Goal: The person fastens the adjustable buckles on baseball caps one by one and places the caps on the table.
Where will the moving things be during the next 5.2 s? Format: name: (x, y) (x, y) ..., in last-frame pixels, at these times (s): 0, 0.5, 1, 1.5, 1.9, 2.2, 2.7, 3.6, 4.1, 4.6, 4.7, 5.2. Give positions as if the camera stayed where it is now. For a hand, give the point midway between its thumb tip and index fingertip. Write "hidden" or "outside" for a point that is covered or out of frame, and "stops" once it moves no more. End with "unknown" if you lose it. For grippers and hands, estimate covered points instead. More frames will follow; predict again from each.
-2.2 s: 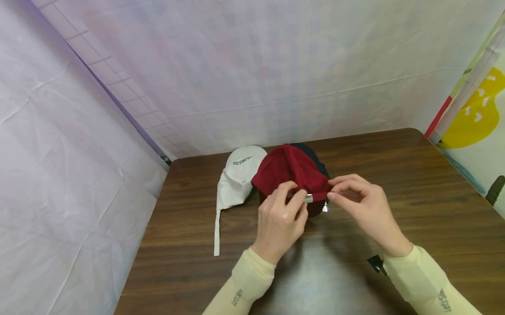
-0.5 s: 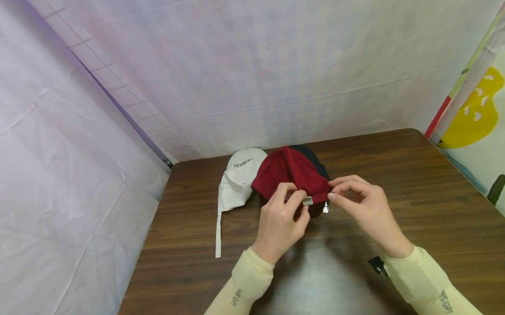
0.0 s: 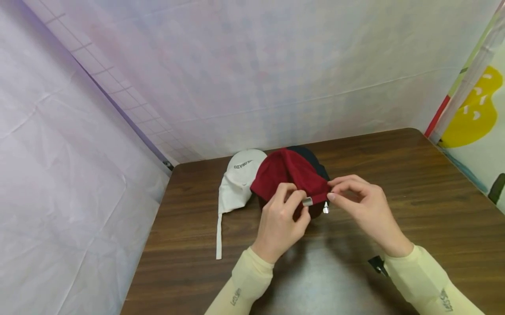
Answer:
right hand: (327, 194) (328, 194) (328, 194) (328, 194) (329, 195) (330, 195) (330, 195) (331, 195) (331, 195) (329, 188) (329, 188) (307, 200)

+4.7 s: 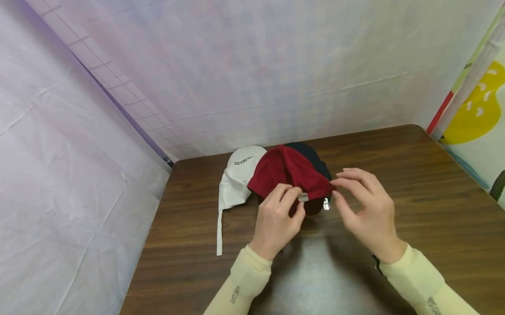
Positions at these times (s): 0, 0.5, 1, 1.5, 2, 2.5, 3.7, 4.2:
red baseball cap: (287, 173) (283, 172) (283, 172) (285, 174) (288, 175) (287, 177) (287, 185) (295, 177)
left hand: (299, 197) (295, 196) (295, 197) (300, 198) (305, 201) (303, 199) (305, 207) (307, 207)
right hand: (330, 187) (309, 198) (301, 200) (305, 198) (307, 201) (310, 205) (278, 163) (289, 149)

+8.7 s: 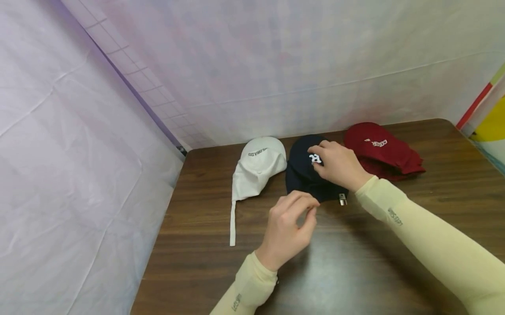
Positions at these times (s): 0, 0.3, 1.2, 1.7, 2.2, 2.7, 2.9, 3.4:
right hand: (309, 158) (303, 167) (312, 180) (313, 170) (313, 158) (315, 151) (315, 148) (314, 141)

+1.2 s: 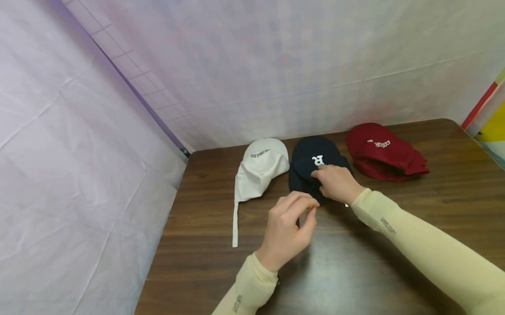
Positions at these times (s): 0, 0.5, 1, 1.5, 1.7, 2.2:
right hand: (315, 181) (315, 171) (315, 159) (317, 152) (316, 149) (316, 143)

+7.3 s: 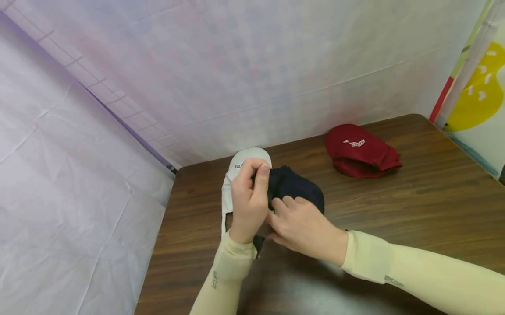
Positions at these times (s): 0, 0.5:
right hand: (268, 221) (276, 209)

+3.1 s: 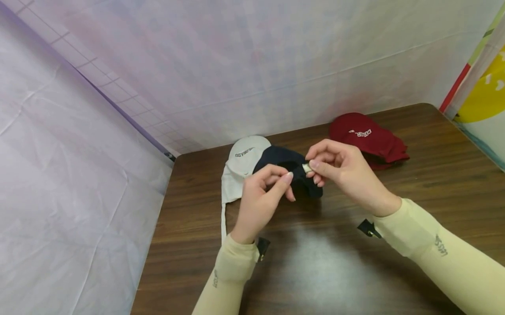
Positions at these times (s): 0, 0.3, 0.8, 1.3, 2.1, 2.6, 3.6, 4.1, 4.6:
left hand: (289, 178) (289, 178) (290, 178) (292, 180) (300, 182) stops
right hand: (306, 162) (306, 164) (303, 169) (301, 170) (301, 171) (303, 168) (305, 167) stops

